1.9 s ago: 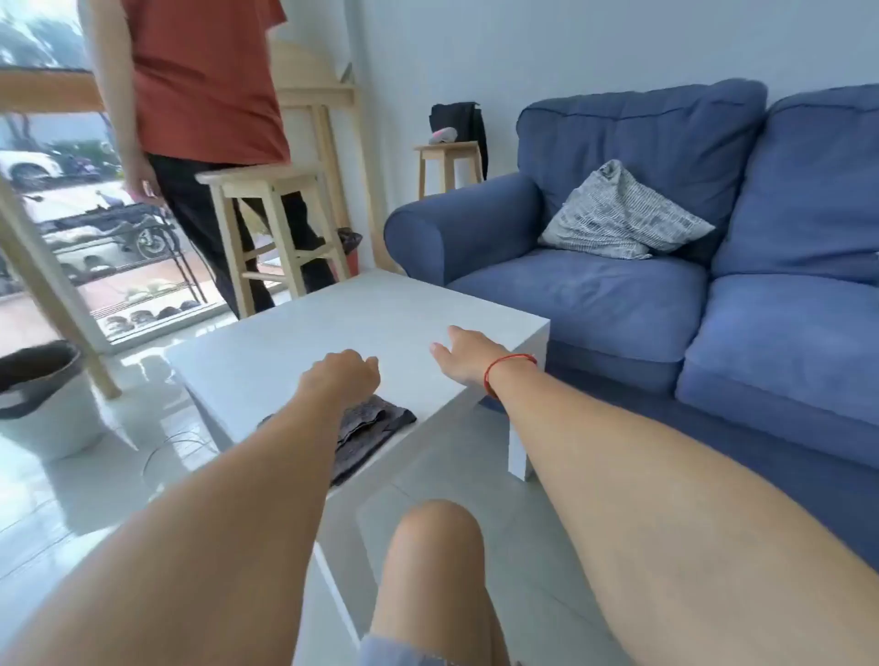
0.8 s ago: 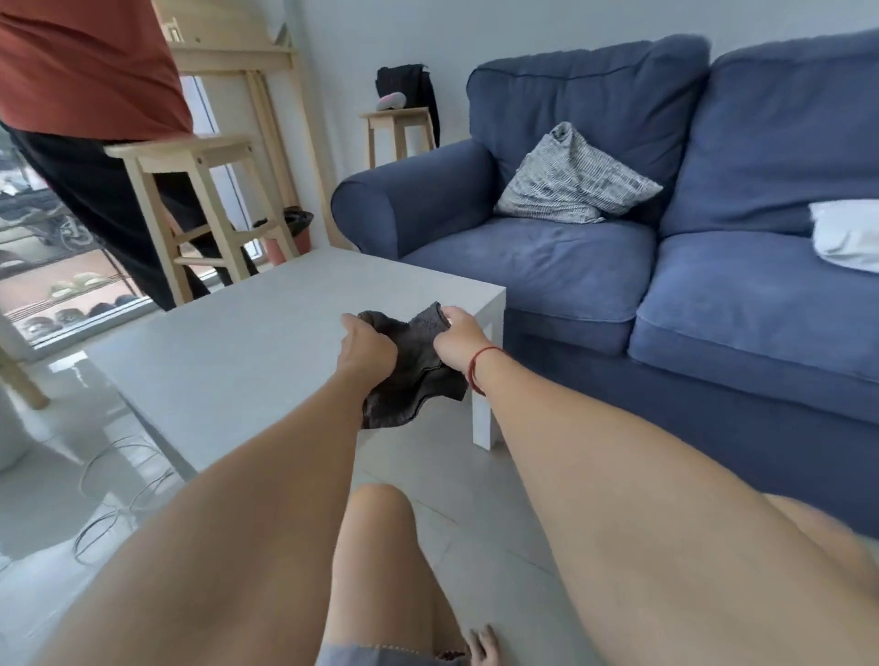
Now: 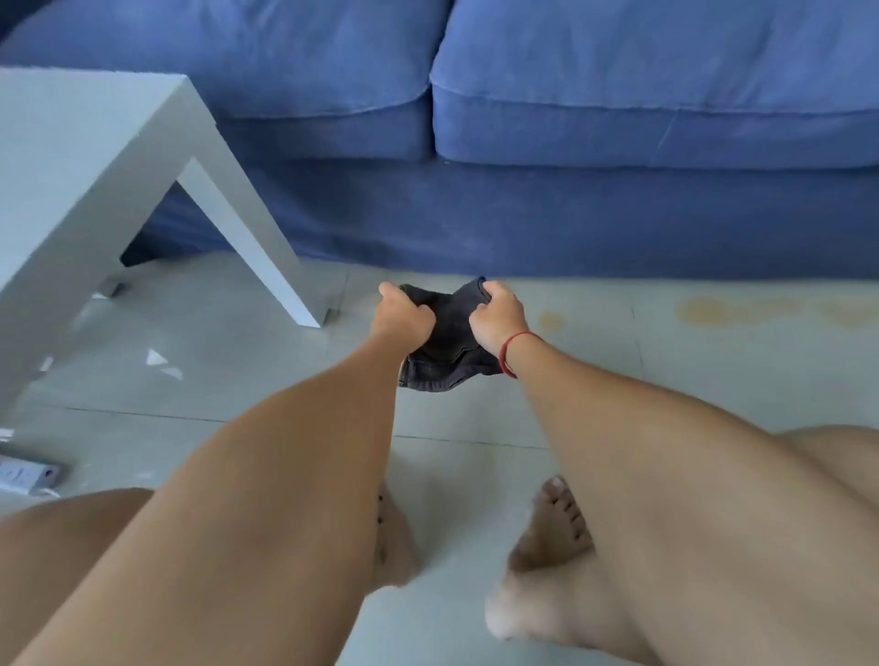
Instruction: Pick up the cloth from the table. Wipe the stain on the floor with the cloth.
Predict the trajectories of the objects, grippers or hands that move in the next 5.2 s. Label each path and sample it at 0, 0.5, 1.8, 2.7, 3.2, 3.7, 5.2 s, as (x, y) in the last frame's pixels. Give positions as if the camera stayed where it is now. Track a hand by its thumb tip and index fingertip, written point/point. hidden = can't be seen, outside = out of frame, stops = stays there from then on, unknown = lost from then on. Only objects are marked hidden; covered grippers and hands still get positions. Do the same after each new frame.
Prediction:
dark grey cloth: (448, 336) (469, 358) (482, 365) (537, 362) (498, 335) (534, 344) (441, 346)
left hand: (418, 309)/(403, 305) (417, 335)/(395, 326) (415, 341)/(390, 325) (424, 343)/(391, 329) (424, 343)/(391, 326) (408, 338)/(384, 322) (370, 335)/(353, 319)
right hand: (482, 313)/(478, 294) (467, 345)/(486, 325) (451, 364)/(450, 344) (509, 353)/(512, 336) (467, 324)/(474, 308) (506, 324)/(517, 308) (413, 349)/(411, 332)

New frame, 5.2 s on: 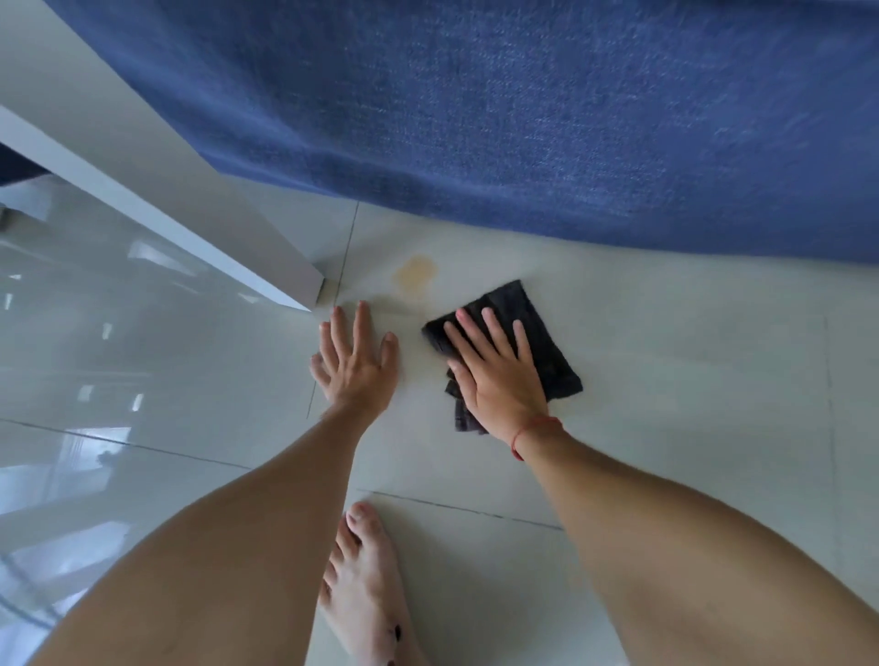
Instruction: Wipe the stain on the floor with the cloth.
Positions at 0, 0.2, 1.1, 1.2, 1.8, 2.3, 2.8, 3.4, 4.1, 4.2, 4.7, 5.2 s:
dark grey cloth: (500, 356) (558, 352) (528, 332) (522, 323) (465, 351) (519, 308) (469, 349) (407, 324) (434, 320) (405, 333) (473, 324) (415, 356)
left hand: (390, 333)/(363, 300) (370, 342)/(325, 317) (361, 345)/(328, 317) (360, 344)/(327, 316) (364, 342)/(334, 317) (360, 342)/(326, 311) (341, 348)/(321, 313) (319, 361)/(293, 331) (319, 360)/(292, 330) (319, 360)/(294, 332) stops
right hand: (457, 362)/(454, 329) (515, 346)/(515, 314) (482, 331)/(484, 296) (472, 312)/(480, 278) (423, 368)/(417, 335) (467, 289)/(478, 258) (430, 364)/(423, 335) (347, 334)/(352, 301) (375, 322)/(386, 290) (348, 344)/(356, 312) (424, 323)/(431, 290) (376, 383)/(368, 349)

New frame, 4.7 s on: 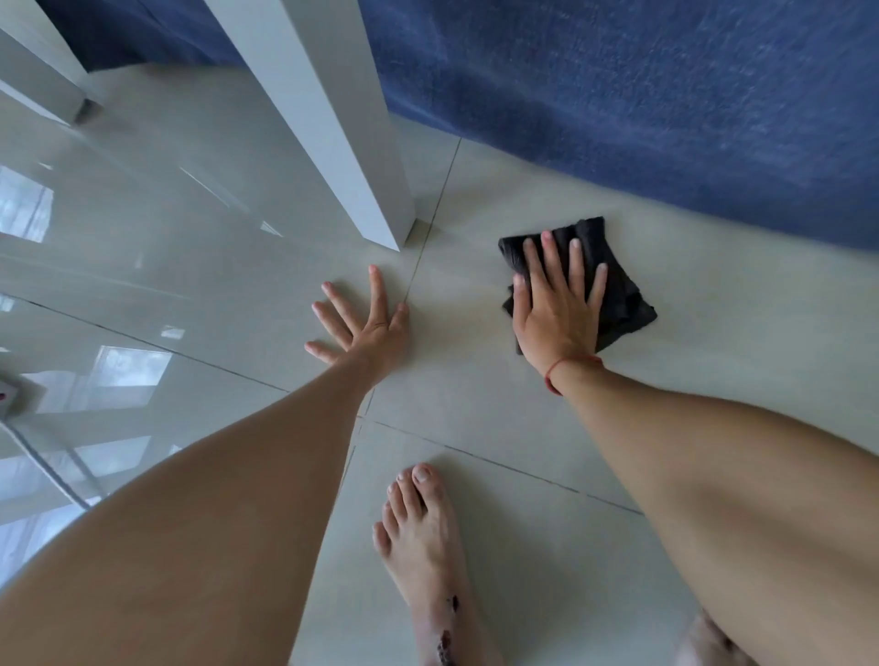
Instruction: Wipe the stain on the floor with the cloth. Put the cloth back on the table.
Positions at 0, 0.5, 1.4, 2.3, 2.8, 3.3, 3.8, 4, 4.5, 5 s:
dark grey cloth: (573, 287) (505, 313) (604, 290) (631, 306) (695, 322) (626, 305) (619, 306) (619, 313) (603, 452) hidden
left hand: (401, 303)/(381, 274) (406, 299)/(384, 271) (504, 307)/(487, 261) (505, 307)/(491, 259) (505, 307)/(490, 259) (502, 296)/(486, 258) (604, 277)/(569, 265) (601, 284)/(572, 278) (582, 427)/(541, 400) unknown
right hand: (520, 279)/(529, 245) (461, 335)/(455, 299) (542, 290)/(548, 256) (576, 278)/(598, 255) (657, 302)/(682, 271) (610, 286)/(637, 256) (650, 290)/(681, 291) (652, 299)/(670, 301) (636, 431)/(642, 425) unknown

